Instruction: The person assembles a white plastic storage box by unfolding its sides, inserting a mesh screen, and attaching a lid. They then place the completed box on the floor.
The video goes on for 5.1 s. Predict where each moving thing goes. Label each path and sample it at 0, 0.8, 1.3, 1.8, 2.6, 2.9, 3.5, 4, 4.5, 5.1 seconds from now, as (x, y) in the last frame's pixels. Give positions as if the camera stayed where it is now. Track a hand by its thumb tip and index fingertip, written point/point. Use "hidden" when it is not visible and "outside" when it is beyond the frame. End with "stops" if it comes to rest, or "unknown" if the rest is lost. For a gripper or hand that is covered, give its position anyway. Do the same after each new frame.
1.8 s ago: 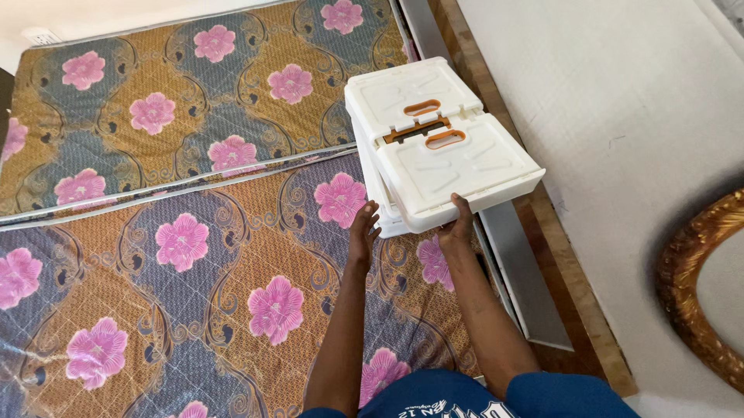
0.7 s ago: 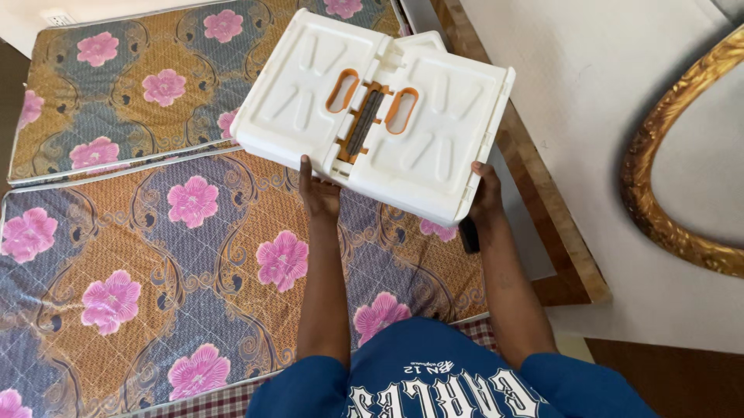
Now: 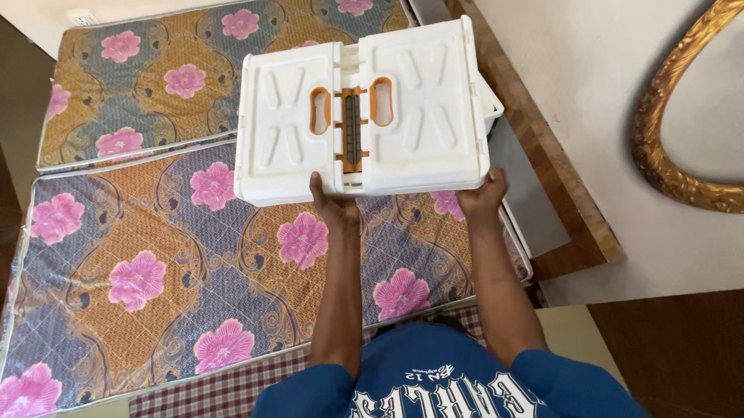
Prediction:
white folding storage box with orange handles: (358, 120) (362, 199) (321, 223) (232, 228) (209, 191) (216, 180) (219, 176) (238, 194) (253, 208) (265, 208)
left hand: (315, 175)/(323, 162) (327, 265)/(318, 243) (279, 296)/(265, 272) (184, 298)/(195, 276) (166, 262)/(177, 249) (178, 240)/(184, 231) (186, 229)/(191, 225) (207, 238)/(209, 235) (224, 244)/(226, 241) (236, 251)/(233, 251)
right hand: (492, 159)/(474, 147) (445, 232)/(443, 220) (418, 254)/(411, 236) (320, 259)/(331, 240) (286, 224)/(296, 218) (286, 206)/(293, 202) (278, 201)/(291, 198) (287, 219)/(291, 217) (296, 232)/(301, 229) (315, 237)/(320, 238)

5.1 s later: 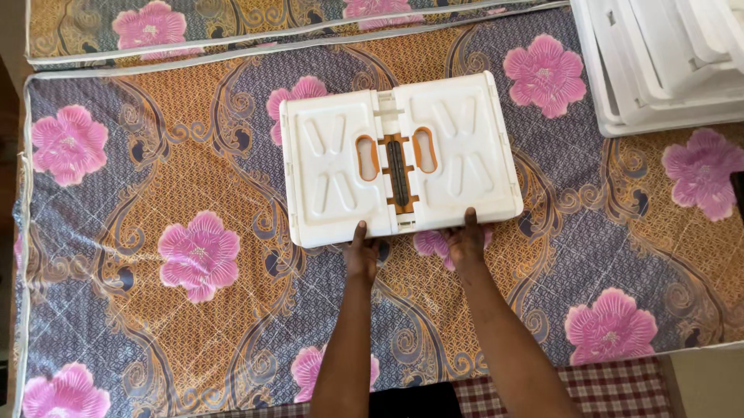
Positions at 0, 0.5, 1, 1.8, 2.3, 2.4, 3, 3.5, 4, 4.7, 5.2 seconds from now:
left hand: (365, 229)/(349, 224) (352, 229)/(352, 229) (391, 246)/(381, 229) (388, 233)/(393, 221) (387, 241)/(391, 223) (383, 240)/(386, 225) (363, 235)/(362, 221) (336, 235)/(329, 221) (310, 239)/(302, 225) (302, 244)/(293, 229) (280, 244)/(268, 231)
right hand: (472, 211)/(467, 210) (459, 211)/(462, 215) (411, 238)/(419, 212) (410, 230)/(405, 208) (414, 235)/(411, 211) (417, 235)/(415, 212) (450, 225)/(456, 193) (465, 221)/(473, 188) (478, 217)/(487, 183) (490, 213)/(500, 179) (501, 209)/(517, 190)

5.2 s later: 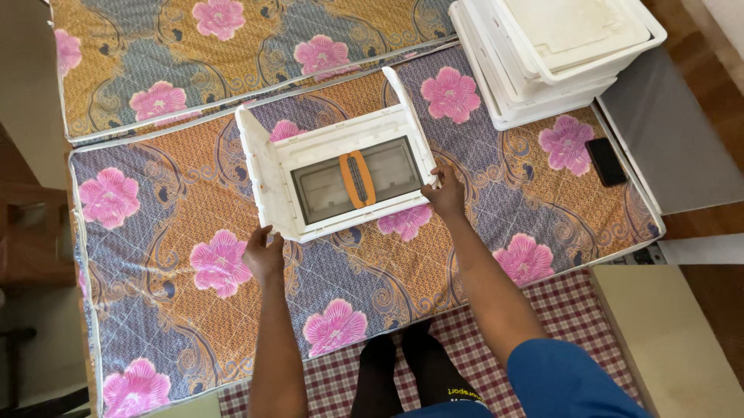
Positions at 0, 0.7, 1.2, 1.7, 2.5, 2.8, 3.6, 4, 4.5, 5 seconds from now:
left hand: (278, 234)/(268, 226) (276, 236)/(265, 227) (292, 247)/(275, 224) (287, 245)/(269, 222) (292, 235)/(261, 218) (279, 217)/(272, 203) (269, 177)/(273, 146) (275, 168)/(287, 137) (283, 200)/(296, 157) (361, 315)/(359, 253)
right hand: (427, 188)/(436, 173) (456, 178)/(460, 167) (460, 191)/(460, 175) (462, 204)/(455, 183) (445, 189)/(457, 167) (438, 173)/(454, 154) (472, 139)/(465, 117) (495, 154)/(478, 124) (529, 184)/(504, 140) (616, 268)/(568, 209)

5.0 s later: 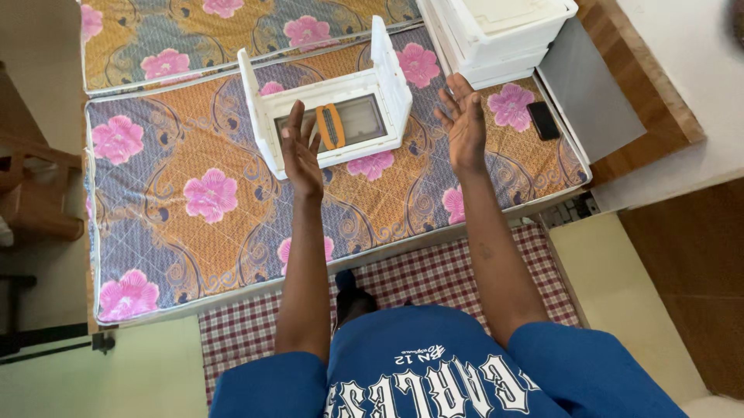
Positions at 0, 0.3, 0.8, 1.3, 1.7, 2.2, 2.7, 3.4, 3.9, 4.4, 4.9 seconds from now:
left hand: (288, 132)/(295, 104) (296, 173)/(299, 139) (289, 198)/(290, 158) (235, 173)/(249, 138) (214, 164)/(235, 132) (239, 147)/(253, 125) (273, 135)/(279, 125) (287, 153)/(290, 146) (292, 158)/(294, 154) (280, 151)/(284, 144) (254, 144)/(264, 135)
right hand: (477, 99)/(458, 76) (494, 132)/(469, 107) (482, 150)/(458, 121) (429, 146)/(416, 119) (393, 148)/(392, 123) (391, 122)/(387, 108) (389, 109)/(380, 109) (364, 138)/(353, 141) (335, 153)/(337, 152) (334, 146)/(336, 147) (310, 140)/(311, 139)

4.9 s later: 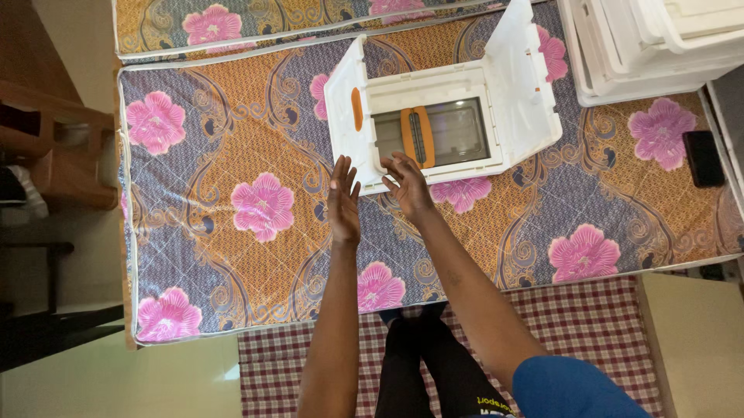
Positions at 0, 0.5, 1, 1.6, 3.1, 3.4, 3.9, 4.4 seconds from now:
left hand: (332, 181)/(340, 157) (303, 189)/(314, 160) (298, 186)/(311, 157) (306, 183)/(318, 143) (385, 129)/(386, 108) (374, 118)/(377, 105) (401, 122)/(391, 110) (400, 126)/(387, 109)
right hand: (399, 163)/(395, 154) (376, 157)/(357, 155) (371, 157)/(351, 157) (468, 138)/(436, 125) (499, 99)/(476, 100) (466, 102)/(456, 102) (439, 125)/(446, 103) (444, 115)/(450, 101)

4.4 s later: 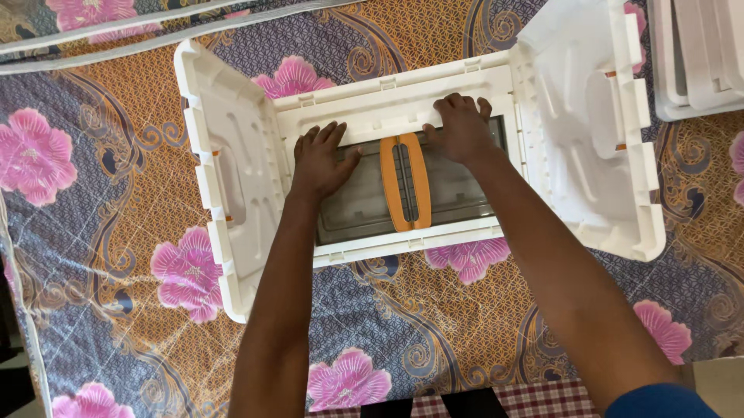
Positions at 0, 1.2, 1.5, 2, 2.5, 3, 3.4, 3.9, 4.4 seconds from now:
white folding storage box with orange handles: (406, 164) (399, 192) (408, 212) (401, 201) (413, 247) (402, 246) (395, 244) stops
left hand: (359, 155)/(341, 126) (354, 219)/(333, 169) (356, 235)/(335, 200) (266, 290)/(247, 283) (265, 283)/(243, 272) (256, 266)/(233, 253) (254, 256)/(231, 241) (253, 260)/(236, 248) (260, 257)/(242, 243)
right hand: (427, 131)/(437, 107) (389, 181)/(394, 138) (380, 191)/(370, 160) (392, 196)/(370, 164) (397, 237)/(370, 205) (396, 253)/(372, 224) (392, 261)/(370, 232) stops

